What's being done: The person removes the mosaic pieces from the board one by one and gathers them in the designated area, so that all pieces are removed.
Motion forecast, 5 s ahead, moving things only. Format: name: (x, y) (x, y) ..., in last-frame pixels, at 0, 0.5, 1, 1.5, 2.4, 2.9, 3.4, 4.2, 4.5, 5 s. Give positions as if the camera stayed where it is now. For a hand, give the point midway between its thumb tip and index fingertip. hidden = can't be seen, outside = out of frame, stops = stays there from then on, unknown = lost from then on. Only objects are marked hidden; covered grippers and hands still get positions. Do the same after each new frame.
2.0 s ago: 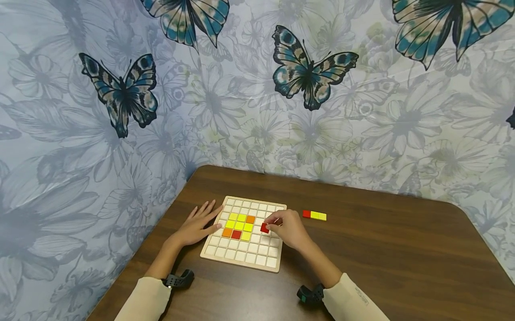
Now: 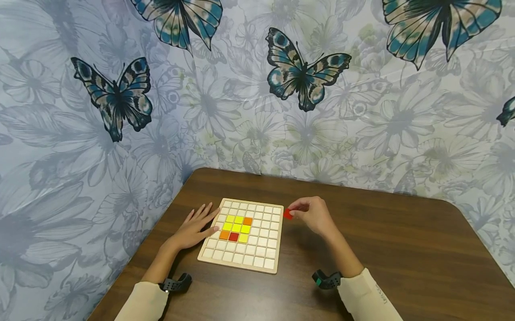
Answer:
red square tile: (288, 214) (297, 210) (308, 206) (318, 207) (329, 214) (329, 217) stops
right hand: (283, 211) (292, 208) (303, 204) (313, 203) (323, 209) (323, 212) (322, 213) (323, 209) (320, 203) (303, 205)

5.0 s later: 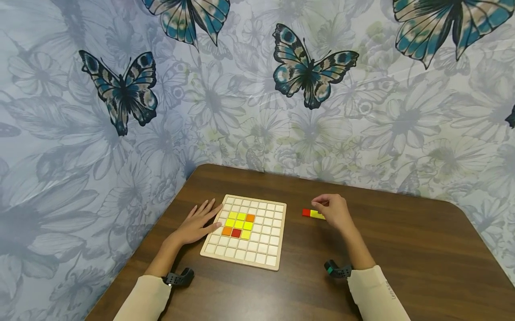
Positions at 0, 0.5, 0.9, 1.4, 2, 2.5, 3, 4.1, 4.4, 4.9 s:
orange square tile: (250, 218) (250, 218) (250, 218) (250, 218) (250, 218) (250, 218) (249, 218) (261, 217) (269, 216) (281, 217)
right hand: (306, 203) (285, 210) (266, 217) (251, 218) (247, 218) (248, 218) (245, 215) (256, 214) (264, 213) (276, 214)

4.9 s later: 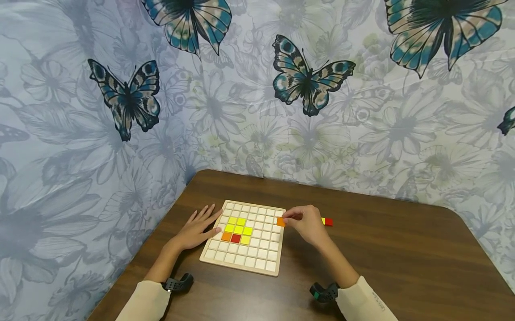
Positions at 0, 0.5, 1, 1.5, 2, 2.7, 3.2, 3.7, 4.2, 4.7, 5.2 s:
orange square tile: (281, 222) (294, 219) (306, 215) (318, 213) (329, 213) (337, 218) (338, 221) stops
right hand: (276, 219) (289, 216) (301, 213) (314, 210) (325, 210) (333, 213) (333, 217) (332, 218) (332, 219) (333, 218) (332, 212)

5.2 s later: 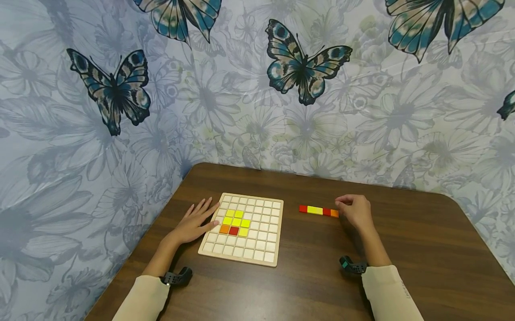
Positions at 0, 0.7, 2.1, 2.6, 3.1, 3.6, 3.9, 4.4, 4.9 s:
bright yellow square tile: (245, 224) (245, 224) (245, 224) (245, 224) (245, 224) (244, 224) (247, 223) (257, 221) (269, 222)
right hand: (329, 202) (293, 205) (244, 225) (242, 225) (241, 222) (240, 221) (242, 219) (252, 218) (264, 218)

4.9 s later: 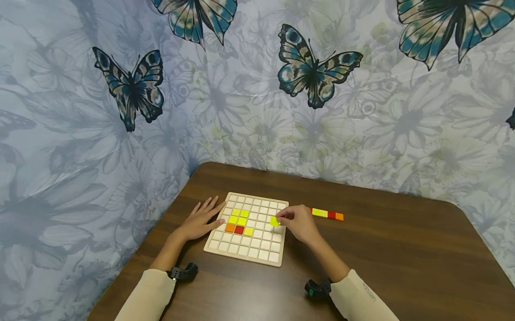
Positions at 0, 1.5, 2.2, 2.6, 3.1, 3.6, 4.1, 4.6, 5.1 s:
bright yellow square tile: (274, 221) (303, 217) (308, 219) stops
right hand: (269, 217) (298, 214) (304, 216) (304, 216) (304, 216) (304, 216) (301, 213) (291, 214) (273, 224)

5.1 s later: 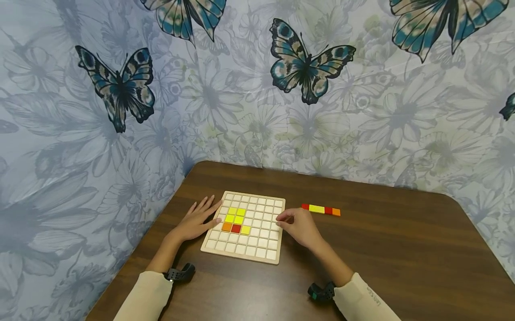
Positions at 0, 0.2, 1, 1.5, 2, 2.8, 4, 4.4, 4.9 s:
pale yellow square tile: (245, 230) (245, 230) (245, 230) (245, 230) (245, 230) (244, 230) (255, 226) (266, 224) (280, 220)
right hand: (270, 222) (265, 225) (244, 228) (243, 230) (242, 230) (241, 228) (251, 225) (262, 220) (276, 217)

